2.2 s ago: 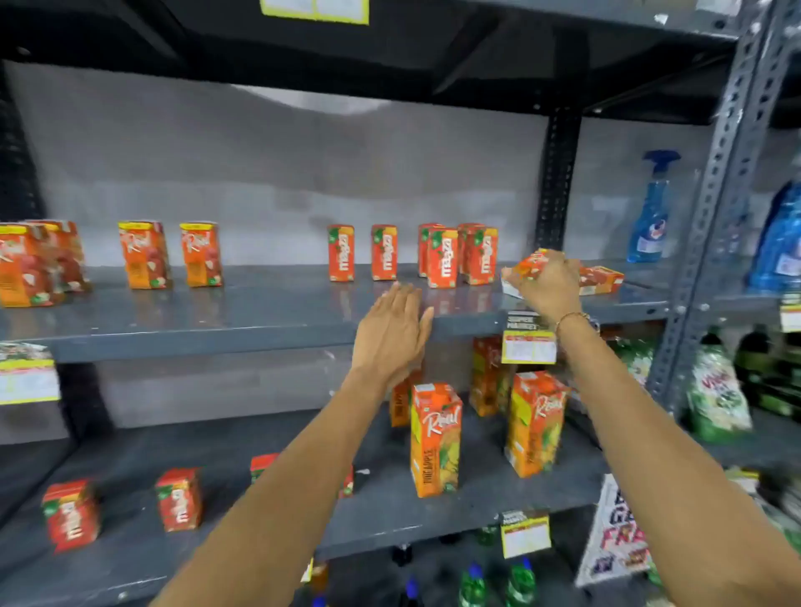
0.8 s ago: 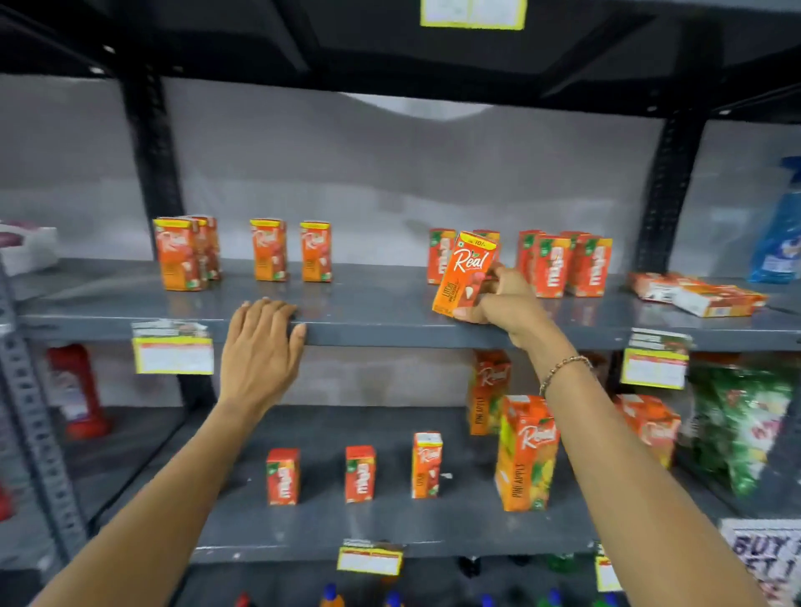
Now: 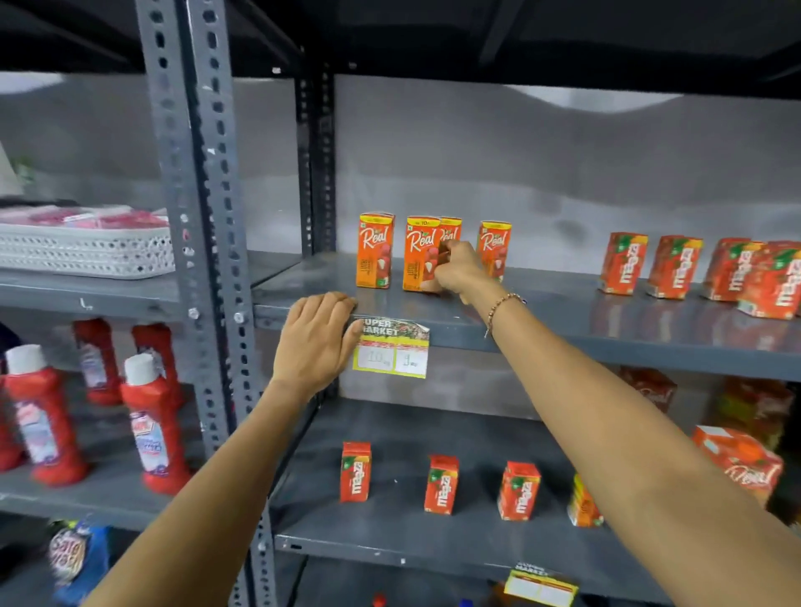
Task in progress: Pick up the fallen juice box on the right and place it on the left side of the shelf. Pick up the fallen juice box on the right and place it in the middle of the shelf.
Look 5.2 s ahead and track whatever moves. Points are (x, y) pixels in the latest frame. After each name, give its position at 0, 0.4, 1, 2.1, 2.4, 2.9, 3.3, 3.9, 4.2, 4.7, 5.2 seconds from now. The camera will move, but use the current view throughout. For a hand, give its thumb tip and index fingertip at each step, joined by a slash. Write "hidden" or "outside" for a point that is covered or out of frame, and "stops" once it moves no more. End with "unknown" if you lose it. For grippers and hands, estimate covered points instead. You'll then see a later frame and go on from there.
small orange Real juice box: hidden hidden outside outside outside (662, 279) (493, 252) (471, 259) stops
left hand: (358, 310)/(344, 311) (360, 311)/(347, 310) (632, 341)/(605, 345) outside (760, 359)/(714, 349) (457, 329)/(430, 320) (427, 318)/(409, 322) (429, 316)/(412, 320) (493, 321)/(479, 322) outside/(753, 352) outside
right hand: (423, 281)/(430, 253) (433, 284)/(447, 259) (799, 305)/(779, 294) outside outside (635, 330)/(645, 282) (496, 286)/(495, 249) (476, 287)/(487, 253) (622, 282)/(621, 272) outside outside

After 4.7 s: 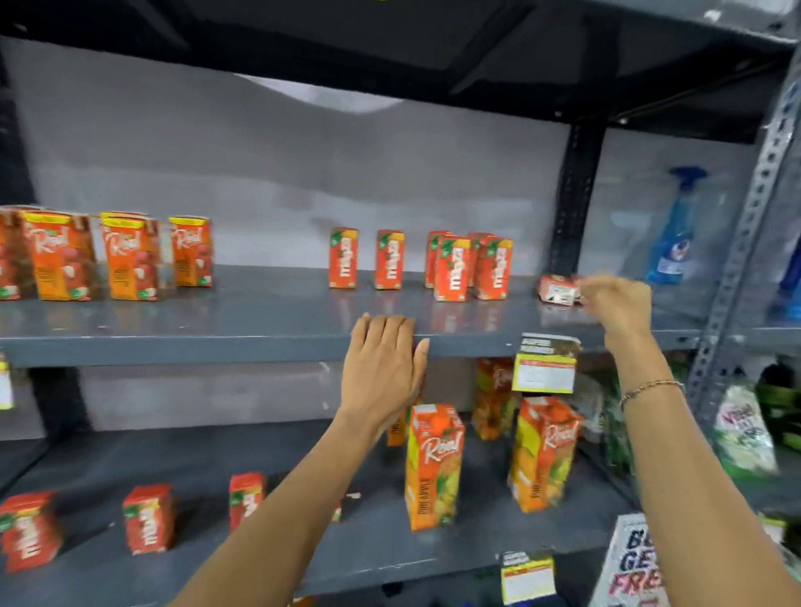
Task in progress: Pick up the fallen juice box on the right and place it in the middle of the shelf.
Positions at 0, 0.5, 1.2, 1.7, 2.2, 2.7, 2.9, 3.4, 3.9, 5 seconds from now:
small red Maaza juice box: (582, 288) (584, 291) (596, 277) (427, 277) (321, 262) stops
small red Maaza juice box: (558, 290) (558, 290) (558, 290) (558, 290) (558, 290) (558, 290) (558, 290) (554, 289) (551, 288) (392, 259)
left hand: (419, 339)/(401, 334) (478, 339)/(459, 326) (470, 341)/(448, 331) (257, 331)/(242, 329) (226, 336)/(217, 329) (225, 326)/(222, 337) (326, 335)/(319, 332) (463, 341)/(439, 332) (464, 343)/(440, 330) (245, 338)/(232, 329)
right hand: (574, 285)/(568, 283) (589, 274)/(605, 288) (582, 303)/(599, 296) (412, 311)/(429, 293) (310, 291)/(334, 267) (350, 281)/(358, 273) (467, 256)/(462, 248) (567, 270)/(581, 300) (560, 285)/(569, 288) (377, 293)/(393, 268)

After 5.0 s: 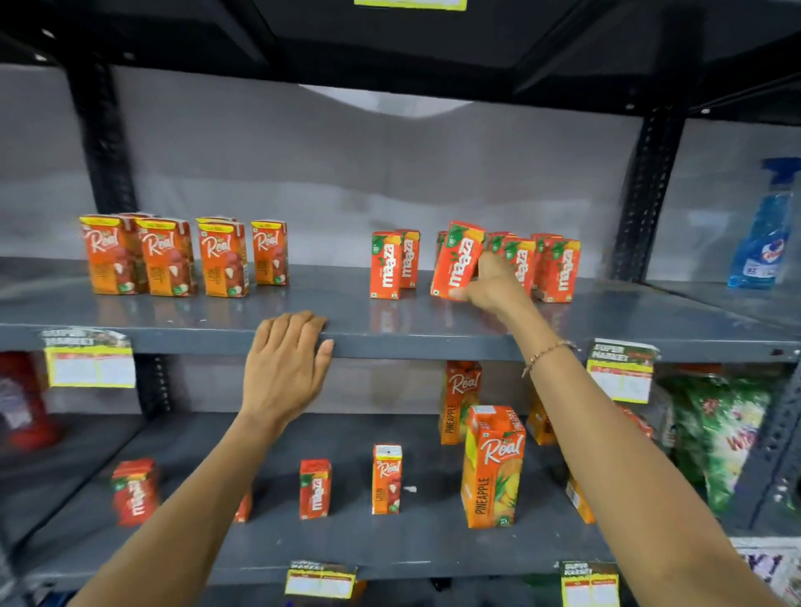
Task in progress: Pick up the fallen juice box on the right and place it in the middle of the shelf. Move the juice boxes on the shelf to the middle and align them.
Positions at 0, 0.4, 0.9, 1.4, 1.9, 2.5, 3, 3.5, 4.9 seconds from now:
small orange Real juice box: (166, 257) (166, 257) (166, 257) (166, 257) (166, 257) (166, 257) (166, 257) (173, 247) (206, 249)
small orange Real juice box: (223, 258) (223, 258) (223, 258) (223, 258) (223, 258) (223, 258) (223, 258) (225, 254) (257, 250)
small red Maaza juice box: (386, 264) (386, 264) (387, 258) (405, 255) (408, 257) (409, 257) (404, 264) stops
small red Maaza juice box: (457, 260) (438, 268) (438, 264) (456, 259) (457, 260) (455, 260) (456, 267) stops
left hand: (325, 335)/(312, 326) (329, 333)/(314, 333) (403, 286)/(375, 270) (423, 280)/(381, 262) (423, 287)/(387, 260) (423, 287)/(386, 262) (255, 257)/(248, 266) (186, 278)/(142, 256) (212, 281)/(172, 254)
right hand: (444, 294)/(459, 269) (431, 297)/(447, 271) (413, 282)/(453, 262) (433, 286)/(470, 262) (436, 286)/(471, 261) (437, 287)/(468, 264) (392, 283)/(392, 301) (190, 279)/(231, 266) (222, 277)/(270, 259)

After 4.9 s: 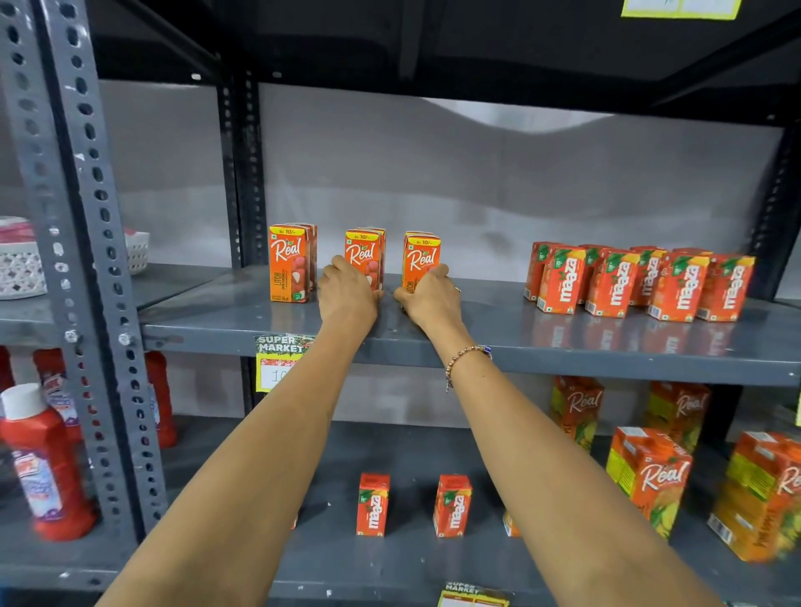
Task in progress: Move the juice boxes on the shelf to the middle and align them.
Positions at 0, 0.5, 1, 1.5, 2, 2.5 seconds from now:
left hand: (378, 291)/(340, 264) (378, 288)/(340, 265) (378, 288)/(358, 268) (439, 295)/(395, 270) stops
right hand: (392, 288)/(430, 270) (394, 289)/(431, 273) (505, 291)/(510, 305) (532, 296)/(578, 280) (552, 294)/(581, 291) (591, 304)/(633, 283)

